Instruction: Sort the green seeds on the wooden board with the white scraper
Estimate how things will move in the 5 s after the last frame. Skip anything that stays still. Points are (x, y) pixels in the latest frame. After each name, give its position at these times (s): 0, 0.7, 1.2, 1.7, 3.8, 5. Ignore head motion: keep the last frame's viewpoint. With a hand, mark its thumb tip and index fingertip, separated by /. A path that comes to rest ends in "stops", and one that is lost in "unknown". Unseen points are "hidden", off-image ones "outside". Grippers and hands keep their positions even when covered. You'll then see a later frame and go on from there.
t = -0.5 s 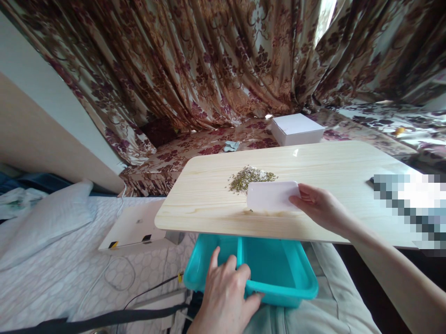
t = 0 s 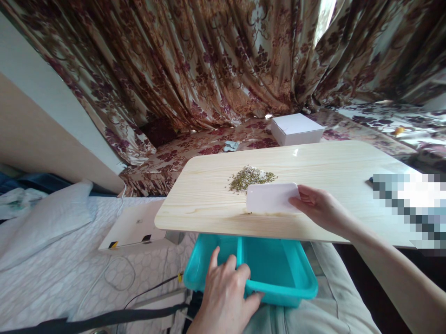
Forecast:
white plastic scraper: (272, 199) (268, 197) (265, 212) (285, 189) (268, 190) hidden
teal two-compartment plastic bin: (249, 268) (245, 267) (244, 267) (275, 274) (270, 274) (241, 271)
left hand: (254, 288)/(248, 285) (251, 285)/(244, 283) (251, 285)/(244, 283) (289, 299)/(274, 284) (282, 303)/(266, 286) (251, 293)/(242, 288)
right hand: (288, 199)/(298, 205) (283, 198)/(291, 205) (281, 211)/(286, 215) (302, 197)/(306, 201) (284, 196)/(291, 204) unknown

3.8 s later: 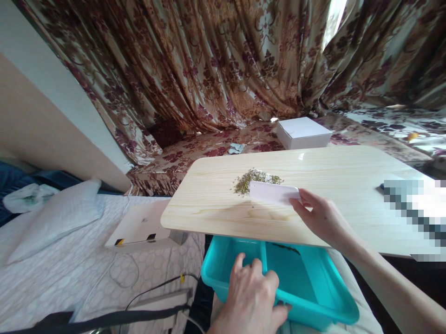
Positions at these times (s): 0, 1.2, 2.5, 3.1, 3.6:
white plastic scraper: (275, 194) hidden (283, 187) (273, 189) (271, 195)
teal two-compartment plastic bin: (276, 279) (247, 274) (264, 279) (242, 271) (246, 273)
left hand: (289, 309)/(272, 290) (256, 297)/(247, 291) (271, 307)/(260, 293) (247, 289)/(242, 287) (249, 290)/(244, 289)

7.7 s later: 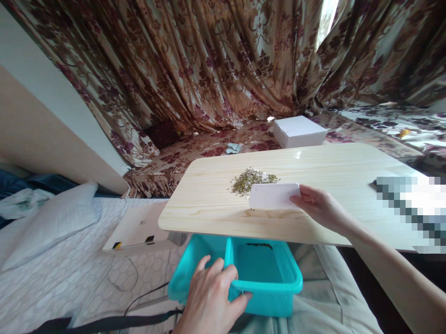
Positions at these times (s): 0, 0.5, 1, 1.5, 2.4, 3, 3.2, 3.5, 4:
white plastic scraper: (275, 196) (273, 206) (278, 187) (271, 192) (271, 187) (262, 193) (259, 196) (250, 231) (284, 181)
teal two-compartment plastic bin: (236, 274) (235, 274) (277, 279) (288, 282) (289, 281) (289, 282) (289, 281) (288, 282) (271, 279)
left hand: (240, 290)/(236, 288) (240, 289)/(235, 286) (295, 309)/(277, 290) (304, 314)/(284, 289) (306, 309)/(285, 290) (304, 307)/(285, 289) (304, 306)/(285, 288) (305, 311)/(284, 288) (285, 320)/(266, 297)
right hand: (288, 197)/(293, 202) (288, 207)/(291, 211) (292, 192)/(294, 195) (285, 196)/(292, 202) (285, 193)/(292, 199) (277, 195)/(287, 202) (274, 200)/(284, 206) (269, 227)/(278, 237) (300, 187)/(298, 188)

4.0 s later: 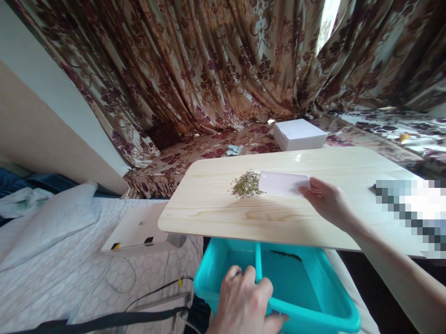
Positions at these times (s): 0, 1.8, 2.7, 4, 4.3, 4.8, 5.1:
white plastic scraper: (284, 184) hidden hidden (281, 213) (285, 217) (283, 198) (279, 199)
teal two-compartment plastic bin: (270, 283) (246, 276) (245, 276) (246, 274) (246, 274) (253, 277) (251, 277)
left hand: (285, 325)/(265, 301) (250, 296)/(245, 291) (251, 295)/(245, 292) (256, 295)/(248, 292) (259, 297)/(250, 294) (266, 300)/(256, 294) (265, 301)/(254, 294)

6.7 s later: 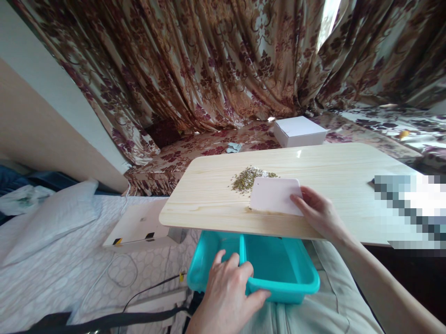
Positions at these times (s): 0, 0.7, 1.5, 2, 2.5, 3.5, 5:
white plastic scraper: (276, 196) (272, 198) (270, 196) (272, 199) (272, 202) (271, 208) (278, 186)
teal two-compartment plastic bin: (251, 266) (246, 266) (245, 266) (246, 267) (231, 268) (283, 275) (245, 268)
left hand: (263, 290)/(253, 283) (255, 288)/(247, 284) (255, 288)/(247, 283) (254, 289)/(246, 286) (241, 284)/(233, 285) (296, 300)/(280, 283) (250, 286)/(246, 282)
right hand: (290, 195)/(288, 192) (285, 196)/(281, 192) (284, 196)/(283, 197) (287, 199)/(290, 203) unknown

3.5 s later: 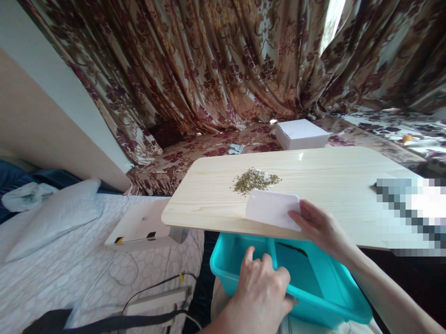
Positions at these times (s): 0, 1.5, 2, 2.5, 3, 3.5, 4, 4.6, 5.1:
white plastic scraper: (273, 210) (281, 188) (282, 190) (283, 193) (279, 192) (273, 191) (273, 194) (284, 195) (280, 196)
teal two-compartment plastic bin: (284, 276) (247, 268) stops
left hand: (297, 301)/(281, 285) (252, 287)/(247, 282) stops
right hand: (288, 212)/(295, 219) (295, 191)/(296, 194) (297, 192)/(297, 193) (299, 194)/(298, 195) (294, 193)/(294, 195) (287, 191)/(290, 195) (288, 193)/(293, 198) (299, 194)/(300, 196) (294, 195)/(298, 200)

